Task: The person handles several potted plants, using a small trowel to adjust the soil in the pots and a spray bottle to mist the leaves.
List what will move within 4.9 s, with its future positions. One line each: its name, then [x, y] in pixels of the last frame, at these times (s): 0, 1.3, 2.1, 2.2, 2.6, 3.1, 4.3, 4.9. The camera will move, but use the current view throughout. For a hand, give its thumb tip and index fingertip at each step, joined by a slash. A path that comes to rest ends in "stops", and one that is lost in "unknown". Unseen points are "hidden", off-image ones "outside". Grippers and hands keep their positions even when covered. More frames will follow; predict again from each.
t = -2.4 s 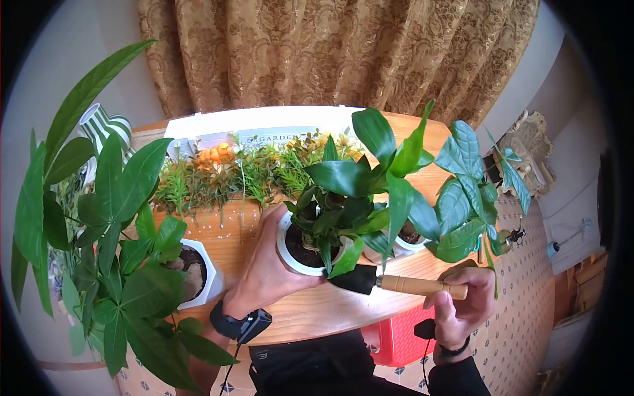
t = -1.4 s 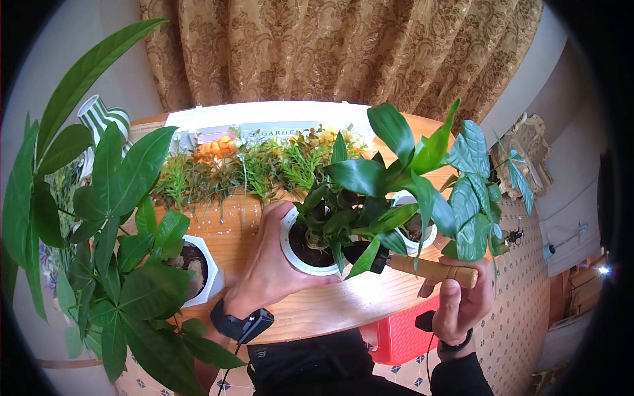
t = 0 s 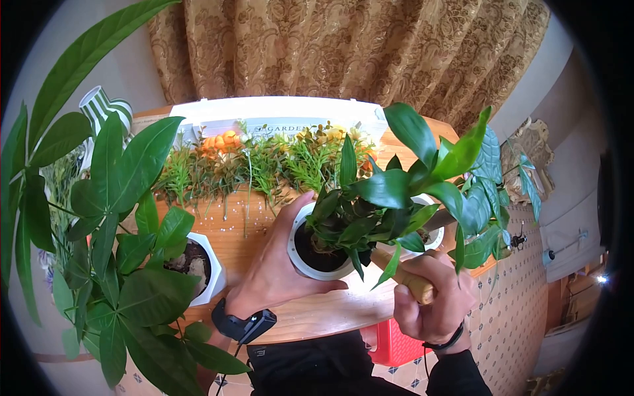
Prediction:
right hand: [389, 285]/[409, 254] [389, 287]/[399, 258] [390, 290]/[406, 266] [395, 290]/[418, 265] [391, 291]/[411, 267] [394, 293]/[417, 267] [387, 294]/[413, 265] [379, 297]/[404, 266]

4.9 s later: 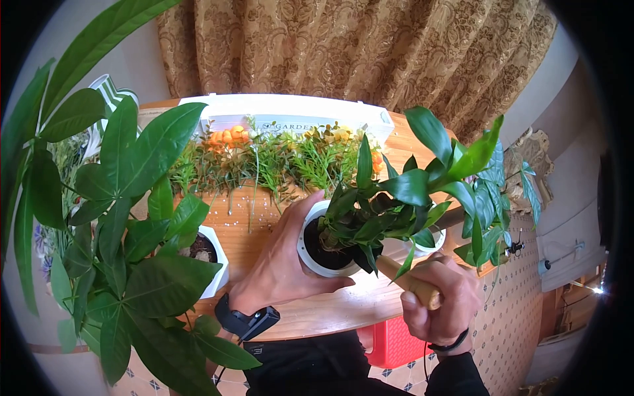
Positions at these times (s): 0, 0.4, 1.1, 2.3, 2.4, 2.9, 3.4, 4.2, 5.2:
right hand: [387, 293]/[414, 261] [390, 292]/[418, 264] [405, 294]/[429, 260] [387, 299]/[396, 271] [390, 299]/[398, 270] [388, 298]/[403, 270] [389, 297]/[403, 267] [388, 295]/[402, 260] [383, 297]/[402, 264]

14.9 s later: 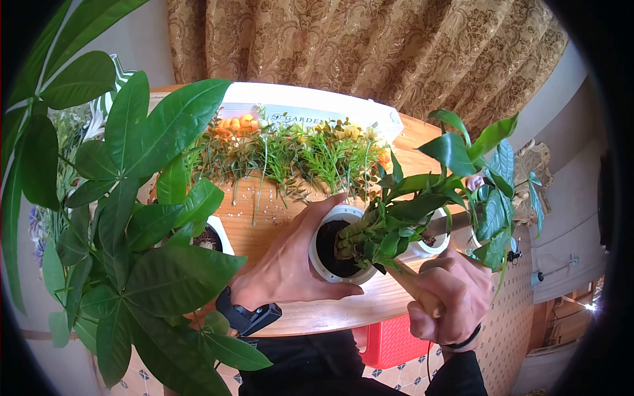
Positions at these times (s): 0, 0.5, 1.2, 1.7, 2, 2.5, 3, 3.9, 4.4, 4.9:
right hand: [398, 297]/[420, 273] [397, 297]/[420, 269] [396, 292]/[417, 258] [394, 294]/[416, 258] [402, 298]/[436, 268] [401, 290]/[428, 259] [400, 291]/[420, 254] [398, 289]/[419, 256] [399, 293]/[423, 261] [401, 295]/[427, 263]

